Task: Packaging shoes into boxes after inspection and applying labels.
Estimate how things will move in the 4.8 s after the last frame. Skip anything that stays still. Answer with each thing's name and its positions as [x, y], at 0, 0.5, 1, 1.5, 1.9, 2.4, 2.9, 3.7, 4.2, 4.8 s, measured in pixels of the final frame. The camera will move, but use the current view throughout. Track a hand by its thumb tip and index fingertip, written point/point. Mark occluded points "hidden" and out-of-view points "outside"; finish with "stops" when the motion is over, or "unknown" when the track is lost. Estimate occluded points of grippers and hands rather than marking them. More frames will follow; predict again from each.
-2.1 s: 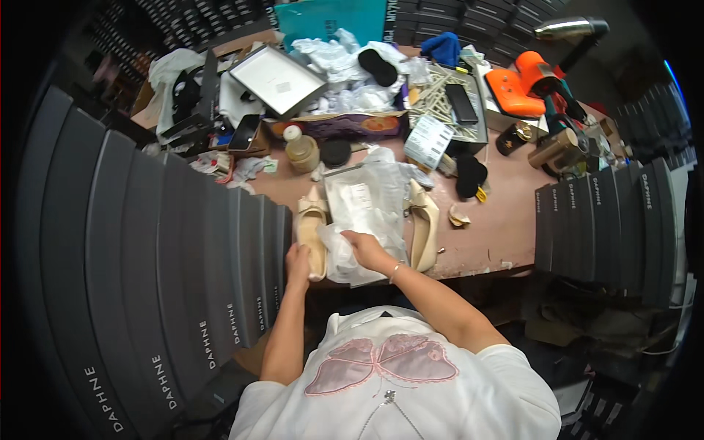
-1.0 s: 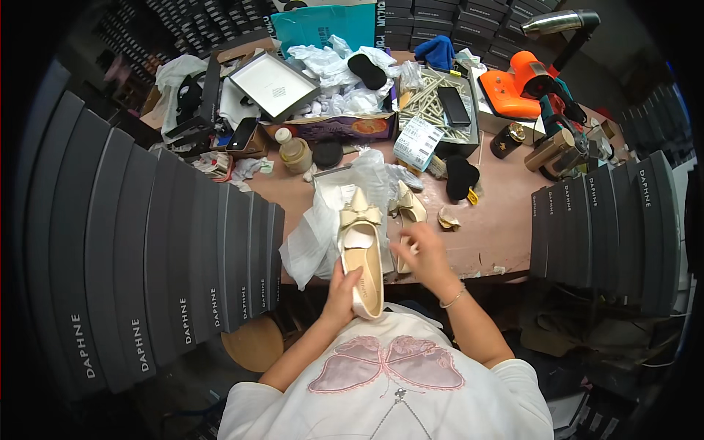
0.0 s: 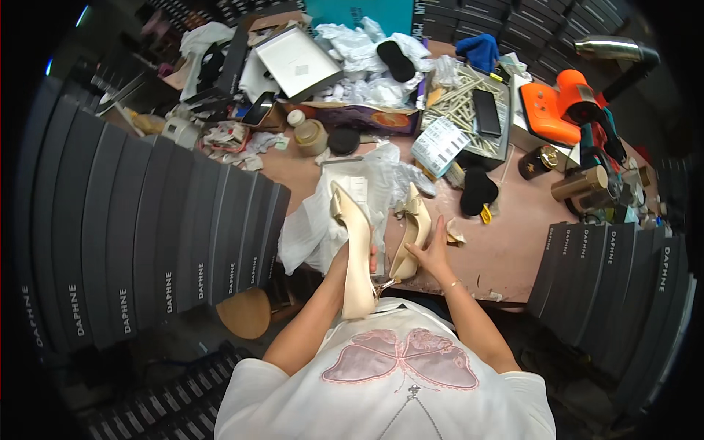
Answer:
cream high-heeled shoe with bow: [356, 251] [365, 253] [355, 250] [368, 250] [374, 229] [406, 236] [335, 237] [346, 200] stops
cream high-heeled shoe with bow: [412, 233] [428, 251] [422, 249] [445, 254] [434, 250] stops
thin translucent plastic wrap: [382, 178] [382, 178] [382, 178] [382, 178] [382, 178] [382, 178] [382, 178] [406, 191] [394, 236] [360, 220]
small white toe insert: hidden hidden hidden hidden [379, 206] [353, 212] [331, 218] [346, 213] [355, 210] hidden
left hand: [363, 236]/[371, 228] [382, 237]/[402, 242] [367, 223]/[395, 236] [385, 234]/[409, 238] [378, 214]/[383, 206] [387, 221]/[387, 201] [331, 219]/[333, 209] [397, 211]/[398, 202] [346, 243]/[348, 235] [362, 211]/[363, 193]
right hand: [417, 238]/[439, 215] [428, 259]/[415, 257] [426, 251]/[404, 246] [448, 259]/[444, 248] [381, 279]/[406, 228] [424, 245]/[401, 235] [404, 209]/[413, 189] [436, 212]/[439, 187] [445, 214]/[441, 200] [371, 223]/[362, 194]

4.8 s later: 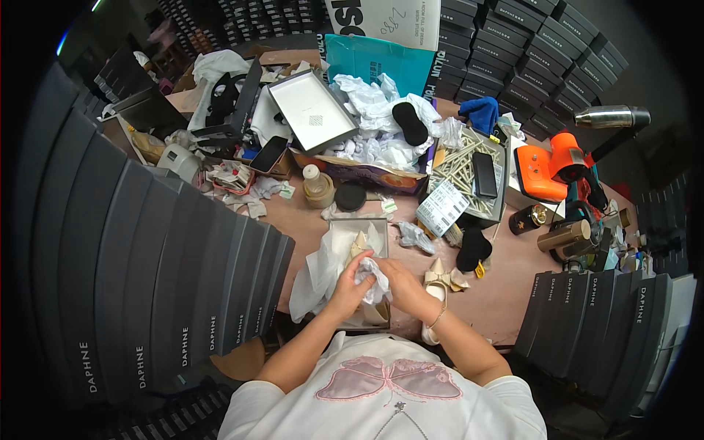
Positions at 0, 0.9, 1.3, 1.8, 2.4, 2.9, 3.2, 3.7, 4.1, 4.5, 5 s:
translucent white plastic sheet: hidden [413, 60] [395, 210] [357, 299] [354, 284] [391, 285] [393, 294] [389, 304] [414, 286] [401, 292] [412, 283]
left hand: [375, 272]/[375, 255] [385, 153]/[373, 144] [382, 192]/[384, 187] [354, 281]/[354, 277] [351, 254]/[348, 250] [369, 268]/[373, 281] [378, 274]/[377, 284] [389, 284]/[377, 295] [363, 268]/[361, 276] [383, 287]/[366, 263] [349, 265]/[362, 263]
right hand: [383, 284]/[376, 257] [442, 72]/[443, 69] [433, 225]/[426, 225] [413, 252]/[413, 237] [363, 248]/[362, 221] [416, 264]/[410, 275] [418, 279]/[415, 280] [392, 291]/[393, 289] [432, 274]/[423, 276] [426, 282]/[428, 281] [472, 269]/[462, 271]

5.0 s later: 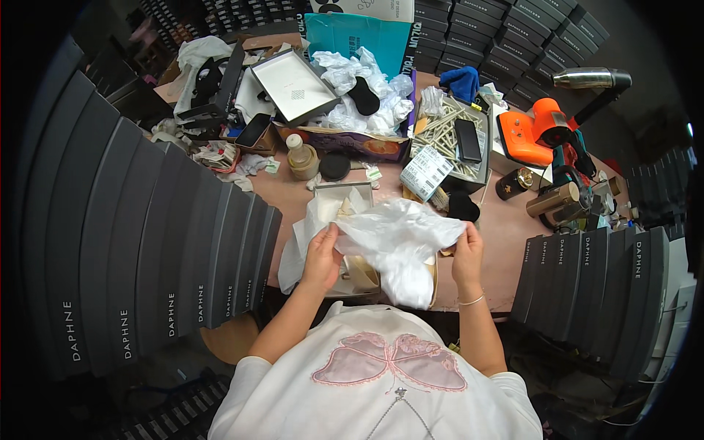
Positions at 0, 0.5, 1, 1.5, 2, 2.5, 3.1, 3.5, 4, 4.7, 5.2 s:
translucent white plastic sheet: [399, 242] [296, 254] [333, 219] [342, 315] [378, 269] [355, 292] [375, 276] [380, 274] [374, 260] [375, 259] [375, 271]
translucent white plastic sheet: hidden [492, 171] [429, 169] stops
left hand: [334, 226]/[347, 224] [262, 224]/[269, 223] [354, 225]/[358, 228] [371, 292]/[377, 281] [319, 285]/[322, 281] [323, 272]/[326, 273] [290, 265]/[294, 257] [309, 270]/[297, 233] [297, 240]/[303, 235] [298, 266]/[298, 258] [286, 248]/[296, 256]
right hand: [459, 226]/[450, 229] [513, 184]/[508, 190] [343, 193]/[333, 162] [366, 310]/[355, 272] [437, 246]/[439, 230] [396, 310]/[378, 288] [447, 261]/[448, 255] [436, 267]/[437, 269] [449, 243]/[453, 240] [465, 240]/[468, 235] [470, 256]/[467, 258]

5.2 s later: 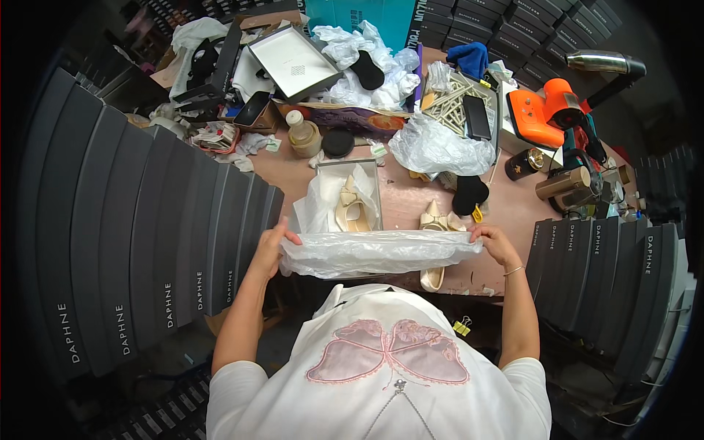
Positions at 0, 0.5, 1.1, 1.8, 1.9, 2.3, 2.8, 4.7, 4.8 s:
cream high-heeled shoe with bow: [352, 211] [352, 211] [352, 211] [342, 223] [324, 233] [339, 226] [328, 258] [339, 283] [339, 282]
white foam wrapping sheet: [317, 207] [317, 207] [317, 207] [361, 196] [326, 200] stops
translucent white plastic sheet: [380, 252] [349, 233] [346, 232] [408, 159] [386, 156] [370, 154] [363, 177] [357, 264] [355, 263]
small white toe insert: hidden hidden hidden [341, 202] [329, 210] [342, 213] [341, 238] hidden hidden
left hand: [288, 229]/[298, 237] [280, 228]/[296, 220] [282, 208]/[296, 198] [339, 242]/[337, 219] [321, 245]/[324, 222] [328, 231]/[326, 222] [307, 250]/[322, 238] [352, 256]/[360, 223] [351, 255]/[358, 221]
right hand: [477, 238]/[475, 240] [393, 235]/[389, 223] [387, 237]/[387, 229] [428, 184]/[424, 165] [418, 180]/[411, 159] [405, 196]/[396, 172] [385, 205]/[378, 195] [382, 270]/[377, 262] [380, 272]/[377, 264]

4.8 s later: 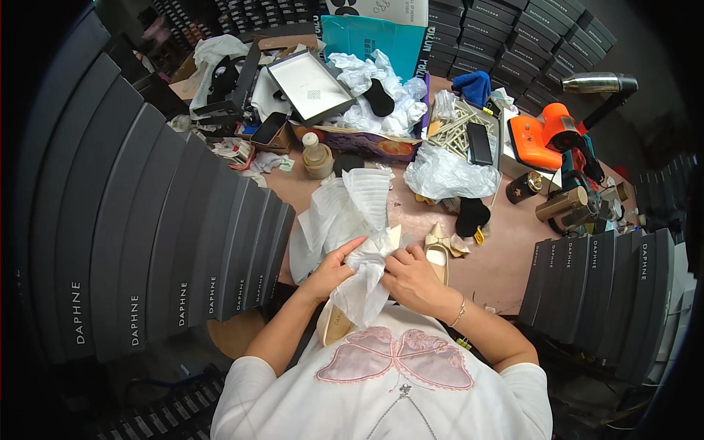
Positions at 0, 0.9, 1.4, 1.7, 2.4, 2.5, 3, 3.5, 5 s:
cream high-heeled shoe with bow: [350, 293] [350, 281] [379, 274] [382, 278] [384, 276] [383, 276] [387, 270] [481, 271] [500, 273]
translucent white plastic sheet: [364, 277] [379, 251] [377, 233] [383, 241] [378, 230] [378, 231] [385, 225] [492, 241] [503, 252]
translucent white plastic sheet: [451, 174] [451, 174] [451, 174] [451, 174] [451, 174] [451, 174] [451, 174] [451, 174] [399, 286]
left hand: [360, 269]/[367, 238] [349, 264]/[354, 232] [365, 241]/[361, 223] [382, 246]/[372, 222] [380, 243]/[370, 214] [377, 244]/[368, 216] [379, 241]/[374, 210] [428, 234]/[422, 189] [345, 293]/[348, 287]
right hand: [388, 286]/[385, 278] [413, 235]/[418, 237] [374, 245]/[378, 240] [375, 283]/[374, 271] [386, 246]/[392, 223] [382, 257]/[389, 224] [394, 245]/[399, 221] [484, 277]/[494, 255] [459, 265]/[460, 253]

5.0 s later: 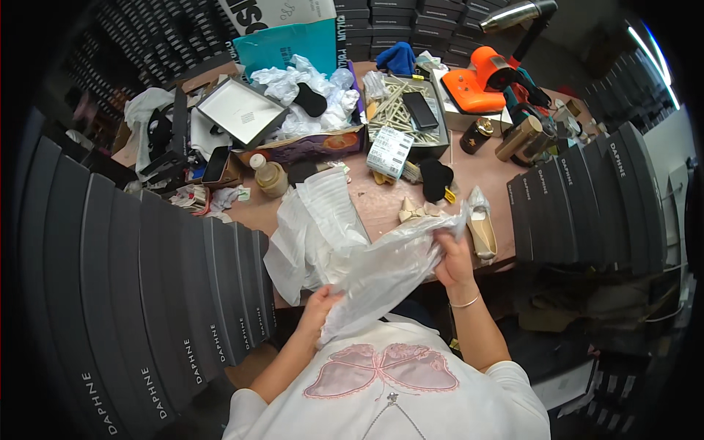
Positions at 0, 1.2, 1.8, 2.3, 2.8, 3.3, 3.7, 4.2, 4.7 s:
cream high-heeled shoe with bow: [411, 213] [411, 213] [411, 213] [411, 213] [411, 213] [411, 213] [411, 213] [411, 213] [406, 261]
translucent white plastic sheet: [391, 269] [384, 271] [388, 261] [366, 256] [388, 229] [386, 223] [390, 220] [477, 205] [453, 202]
left hand: [342, 295]/[343, 288] [296, 284]/[294, 273] [318, 271]/[317, 268] [305, 257]/[305, 231] [358, 239]/[361, 225] [387, 217]/[387, 211] [383, 202]/[378, 198] [397, 219]/[390, 214] [386, 262]/[397, 262]
right hand: [440, 229]/[438, 217] [471, 234]/[472, 235] [476, 216]/[473, 217] [394, 247]/[392, 241] [412, 235]/[416, 239] [422, 246]/[414, 240] [478, 289]/[479, 285] [494, 222]/[491, 220] [466, 220]/[463, 208]

